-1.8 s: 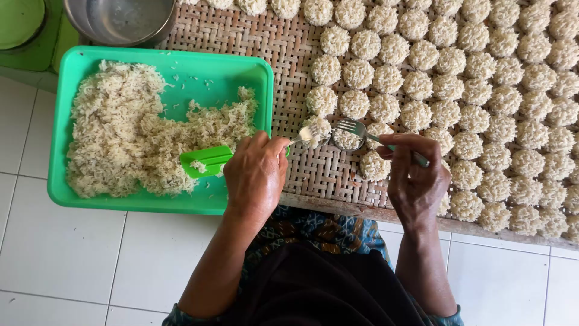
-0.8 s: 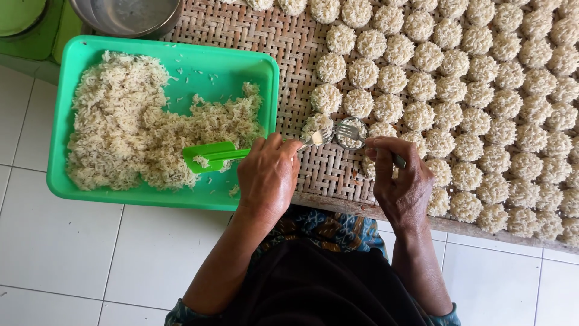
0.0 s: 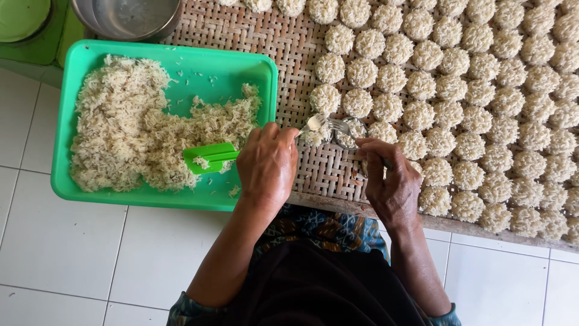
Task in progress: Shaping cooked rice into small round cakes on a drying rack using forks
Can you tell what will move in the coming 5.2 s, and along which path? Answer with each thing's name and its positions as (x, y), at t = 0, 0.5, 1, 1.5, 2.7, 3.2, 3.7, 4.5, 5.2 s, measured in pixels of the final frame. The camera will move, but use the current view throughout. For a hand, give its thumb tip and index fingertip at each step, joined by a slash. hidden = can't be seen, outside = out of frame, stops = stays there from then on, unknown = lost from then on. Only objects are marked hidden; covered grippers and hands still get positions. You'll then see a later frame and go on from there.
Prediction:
metal fork: (303, 129) (303, 135) (304, 133) (296, 135) (300, 129) (298, 131) (288, 132) (297, 128) (292, 132)
metal fork: (357, 140) (355, 138) (354, 140) (352, 134) (359, 133) (351, 133) (347, 132) (351, 132) (357, 138)
left hand: (288, 145)/(291, 136) (289, 149)/(292, 138) (287, 148)/(291, 139) (282, 150)/(284, 139) (288, 144)/(290, 133) (280, 142)/(286, 137) (274, 148)/(276, 136) (283, 144)/(287, 132) (277, 150)/(279, 138)
right hand: (372, 148)/(365, 147) (369, 146)/(361, 146) (368, 149)/(361, 147) (370, 142)/(362, 143) (377, 142)/(369, 143) (372, 143)/(363, 143) (372, 140)/(361, 140) (373, 136)/(364, 135) (380, 142)/(370, 141)

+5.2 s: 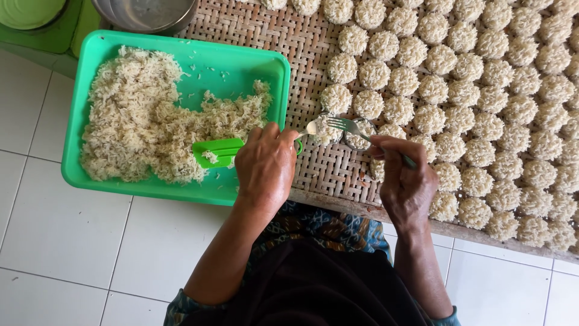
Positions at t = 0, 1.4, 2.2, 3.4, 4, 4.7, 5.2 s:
metal fork: (303, 132) (285, 126) (284, 129) (291, 142) (302, 135) (314, 144) (318, 145)
metal fork: (369, 139) (349, 129) (349, 146) (338, 154) (372, 151) (378, 154) (379, 148)
left hand: (288, 149)/(290, 137) (268, 143)/(273, 134) (267, 144)/(272, 135) (276, 156)/(278, 149) (284, 150)/(289, 140) (299, 157)/(302, 146) (300, 157)/(305, 148)
right hand: (392, 145)/(382, 143) (365, 131)/(358, 132) (371, 143)/(363, 143) (353, 168)/(341, 166) (392, 151)/(387, 154) (398, 154)/(389, 155) (394, 149)/(385, 151)

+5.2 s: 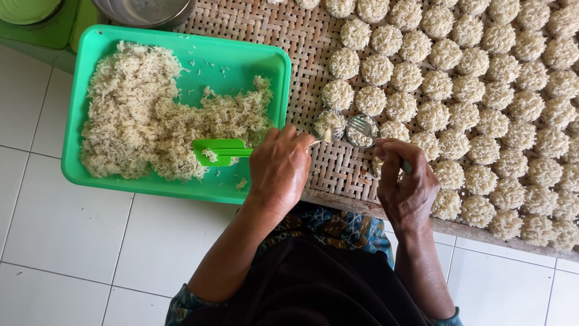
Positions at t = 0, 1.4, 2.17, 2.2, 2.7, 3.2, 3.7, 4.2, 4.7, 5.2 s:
metal fork: (318, 141) (309, 131) (304, 127) (304, 128) (296, 132) (301, 129) (298, 128) (286, 128) (294, 129) (285, 126)
metal fork: (379, 144) (373, 141) (371, 139) (374, 140) (371, 138) (366, 135) (364, 134) (354, 125) stops
left hand: (300, 153)/(304, 144) (292, 145)/(297, 134) (289, 142)/(292, 132) (289, 142)/(292, 132) (279, 146)/(283, 137) (283, 144)/(288, 135) (282, 142)/(286, 131) (267, 143)/(272, 133) (279, 143)/(283, 134) (267, 141)/(271, 132)
right hand: (394, 145)/(386, 148) (389, 145)/(382, 145) (392, 146)/(382, 147) (395, 147)/(383, 147) (391, 143)/(384, 145) (385, 139)/(380, 141) (383, 139)/(377, 141) (377, 128)/(368, 126) (374, 131)/(367, 131) (371, 128)/(366, 129)

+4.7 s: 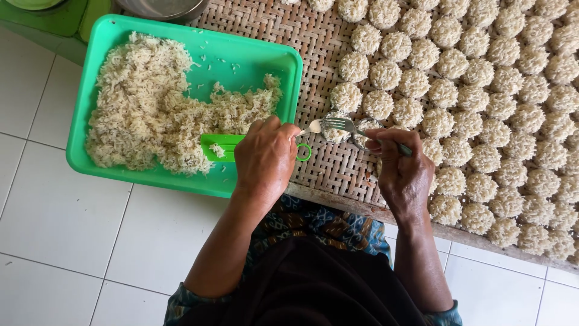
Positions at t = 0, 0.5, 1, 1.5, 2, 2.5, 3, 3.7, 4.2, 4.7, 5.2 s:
metal fork: (305, 130) (298, 127) (311, 139) (310, 142) (315, 141) (319, 142) (322, 138) (304, 132) (310, 142) (316, 137) (316, 138)
metal fork: (365, 135) (365, 133) (382, 140) (388, 140) (380, 145) (387, 154) (390, 145) (365, 149) (379, 146) stops
left hand: (289, 144)/(294, 135) (279, 141)/(284, 132) (294, 149)/(298, 142) (294, 153)/(299, 146) (298, 151)/(303, 143) (300, 152)/(306, 145) (303, 148)/(308, 141) (286, 145)/(291, 137) (294, 152)/(298, 144) (298, 149)/(303, 140) (299, 149)/(304, 141)
right hand: (387, 137)/(381, 137) (384, 134)/(379, 135) (405, 139)/(397, 139) (411, 136)/(404, 141) (402, 146)/(394, 148) (410, 157)/(402, 158) (413, 147)/(405, 149) (389, 153)/(379, 153) (399, 151)/(391, 151) (396, 150)/(389, 149) (403, 151)/(393, 150)

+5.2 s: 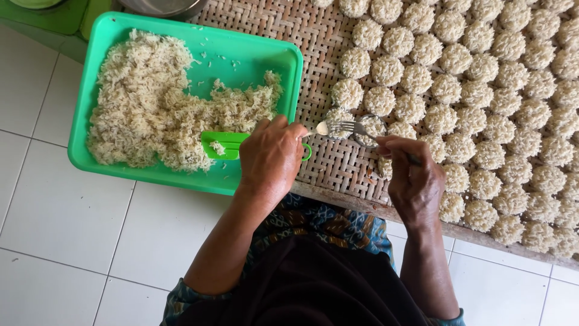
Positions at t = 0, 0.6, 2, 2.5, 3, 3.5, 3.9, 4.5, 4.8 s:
metal fork: (312, 132) (310, 127) (97, 170) (102, 178) (108, 175) (130, 170) (134, 169) stops
metal fork: (376, 140) (379, 142) (114, 186) (117, 193) (121, 191) (139, 189) stops
green plastic spatula: (230, 145) (230, 145) (266, 148) (261, 162) (262, 99) (250, 83) (264, 81) stops
small clump of cooked rice: hidden hidden hidden hidden hidden hidden (214, 115) (250, 112) (256, 112)
left hand: (295, 143)/(300, 135) (291, 138)/(296, 131) (105, 183)/(128, 172) (108, 190)/(132, 180) (111, 188)/(137, 178) (132, 184)/(157, 172) (135, 183)/(160, 171) (136, 178)/(161, 168) (134, 178)/(158, 168)
right hand: (399, 144)/(389, 143) (400, 146)/(391, 145) (272, 161)/(259, 152) (252, 181)/(241, 177) (250, 125)/(239, 114) (195, 111)/(182, 103) (204, 128)/(202, 107) (242, 126)/(239, 109) (249, 127)/(252, 110)

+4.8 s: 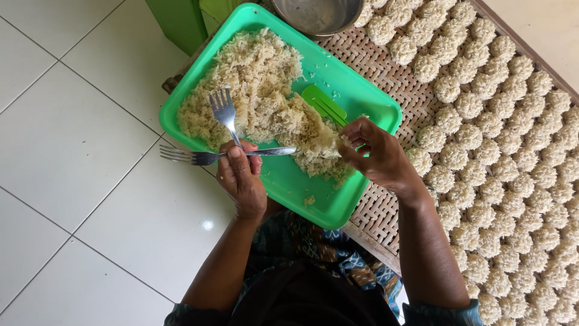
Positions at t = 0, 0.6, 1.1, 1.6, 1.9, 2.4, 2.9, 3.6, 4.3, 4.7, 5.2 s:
metal fork: (233, 136) (324, 155) (331, 161) (329, 162) (331, 163) (330, 163) (329, 164) (308, 165) (307, 166) (309, 163) (311, 162)
metal fork: (229, 156) (303, 169) (311, 176) (309, 175) (311, 177) (310, 177) (309, 177) (294, 179) (292, 181) (293, 179) (296, 177)
small clump of cooked rice: (346, 142) (362, 143) (373, 158) (438, 201) (433, 203) stops
small clump of cooked rice: hidden hidden hidden hidden hidden hidden hidden hidden hidden (345, 147) (423, 175)
left hand: (230, 147)/(252, 149) (314, 166)/(327, 173) (320, 174)/(332, 182) (323, 174)/(324, 184) (322, 175)/(334, 184) (322, 174)/(333, 184) (320, 174)/(332, 184) (305, 175)/(311, 181) (302, 176)/(314, 187) (303, 174)/(317, 185) (308, 174)/(319, 183)
right hand: (337, 152)/(342, 138) (365, 152)/(362, 135) (384, 166)/(376, 150) (449, 215)/(437, 202) (442, 209)/(435, 198) (457, 209)/(454, 203) (460, 211)/(458, 203) (437, 182)/(432, 179) (312, 152)/(310, 133) (344, 147)/(340, 137) (426, 187)/(425, 172)

